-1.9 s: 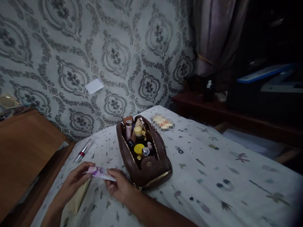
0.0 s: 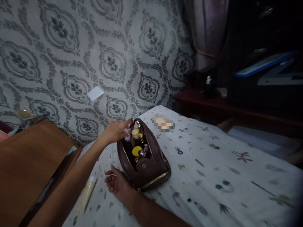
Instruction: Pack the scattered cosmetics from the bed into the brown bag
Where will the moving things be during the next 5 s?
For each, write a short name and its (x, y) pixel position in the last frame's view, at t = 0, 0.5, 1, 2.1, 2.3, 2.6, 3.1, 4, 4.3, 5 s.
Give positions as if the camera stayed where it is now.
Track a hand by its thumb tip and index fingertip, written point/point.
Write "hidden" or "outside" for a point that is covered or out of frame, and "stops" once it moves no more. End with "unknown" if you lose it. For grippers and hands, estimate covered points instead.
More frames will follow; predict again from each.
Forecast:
small cream jar: hidden hidden hidden (80, 189) (80, 189) (80, 189) (80, 189) (79, 182) (98, 175) (98, 183)
round gold jar lid: hidden hidden hidden (80, 186) (80, 186) (80, 186) (80, 186) (80, 177) (99, 171) (98, 180)
left hand: (126, 131)/(129, 125) (128, 137)/(129, 134) (130, 139)/(130, 135) unknown
right hand: (112, 165)/(107, 175) (112, 166)/(107, 175) (113, 166)/(107, 175) (109, 166)/(106, 174) (110, 167)/(105, 175) (107, 168)/(104, 175) (108, 169)/(104, 174) (97, 177)/(99, 180) (100, 170)/(100, 175) (97, 177)/(99, 179)

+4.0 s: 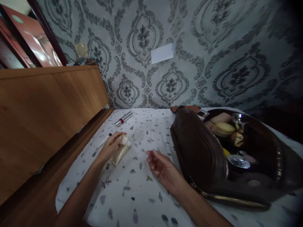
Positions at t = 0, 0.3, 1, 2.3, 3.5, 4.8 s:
small cream jar: (124, 141) (156, 149) (153, 156) (157, 162) (157, 157) (161, 155)
round gold jar lid: (124, 137) (154, 145) (150, 153) (151, 159) (148, 152) (153, 169)
left hand: (123, 136)/(127, 135) (153, 146)/(157, 140) (149, 152)/(152, 149) (153, 161)/(151, 156) (150, 153)/(149, 156) (154, 177)/(157, 160)
right hand: (153, 150)/(148, 153) (159, 145)/(150, 149) (156, 150)/(151, 152) (157, 151)/(155, 161) (160, 147)/(155, 155) (164, 143)/(155, 152)

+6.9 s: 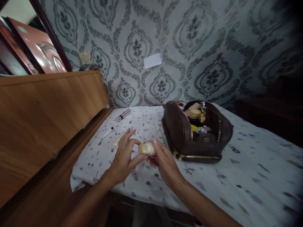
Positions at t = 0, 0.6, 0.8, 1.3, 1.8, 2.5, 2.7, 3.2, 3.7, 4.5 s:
small cream jar: (150, 149) (156, 152) (158, 155) (163, 152) (167, 150) (177, 145) (181, 141) (249, 112) (213, 108) (201, 116)
round gold jar lid: (143, 149) (150, 150) (153, 153) (159, 151) (163, 148) (174, 140) (176, 137) (253, 104) (213, 105) (201, 112)
left hand: (145, 154)/(142, 147) (152, 155)/(146, 148) (154, 159)/(151, 150) (156, 157)/(154, 144) (162, 156)/(158, 142) (166, 144)/(164, 141) (169, 142)/(169, 135) (163, 135)/(163, 127) (159, 136)/(157, 134) (160, 137)/(160, 137)
right hand: (152, 139)/(146, 146) (157, 141)/(152, 151) (156, 142)/(153, 155) (162, 140)/(156, 153) (168, 138)/(161, 149) (170, 134)/(170, 146) (178, 127)/(169, 141) (230, 115)/(209, 106) (204, 115)/(201, 109) (195, 124)/(192, 116)

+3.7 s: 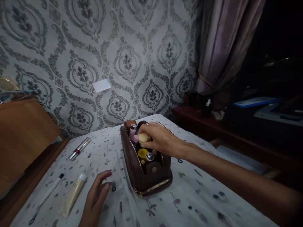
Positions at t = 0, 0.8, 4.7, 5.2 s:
small cream jar: (144, 141) (143, 144) (144, 149) (144, 149)
round gold jar lid: (144, 137) (143, 140) (143, 144) (143, 144)
right hand: (143, 144)/(140, 138) (141, 150)/(139, 142) (119, 209)/(125, 220) (118, 209)/(123, 219)

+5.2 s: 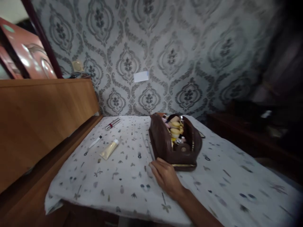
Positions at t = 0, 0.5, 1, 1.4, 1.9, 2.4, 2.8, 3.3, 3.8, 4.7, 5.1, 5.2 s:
beige tube with white cap: (110, 149) (110, 149) (111, 147) (114, 145) (132, 146) (150, 141) (210, 116) (210, 117) (183, 113) (168, 118) (164, 121) (164, 121)
right hand: (150, 164)/(151, 173) (149, 166)/(147, 171) (137, 165)/(133, 167) (129, 150)/(127, 151) (141, 140)/(137, 142) (163, 140)/(159, 135) (231, 115)/(222, 115) (218, 111)/(213, 112) (184, 110)/(185, 111) (168, 118)/(167, 117) (165, 121)/(165, 121) (165, 122)/(165, 122)

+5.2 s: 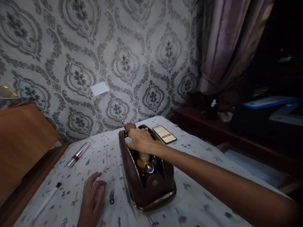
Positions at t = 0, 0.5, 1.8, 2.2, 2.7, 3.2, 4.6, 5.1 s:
beige tube with white cap: (128, 141) (131, 139) (142, 157) (140, 164) (140, 160) stops
white makeup brush with black tip: (47, 201) (47, 201) (47, 201) (47, 201) (47, 201) (47, 201) (68, 191) (78, 190)
left hand: (102, 188)/(105, 185) (102, 188)/(106, 186) (104, 188)/(107, 186) (105, 188)/(107, 186) (105, 187)/(108, 186) (92, 182)/(97, 180) (61, 202)/(64, 196) (72, 198)/(75, 190)
right hand: (129, 143)/(130, 142) (130, 139)/(131, 137) (144, 153)/(141, 152) (139, 168)/(140, 165) (141, 163)/(137, 160) (123, 184)/(118, 172) (69, 203)/(72, 199) (76, 181)/(79, 183)

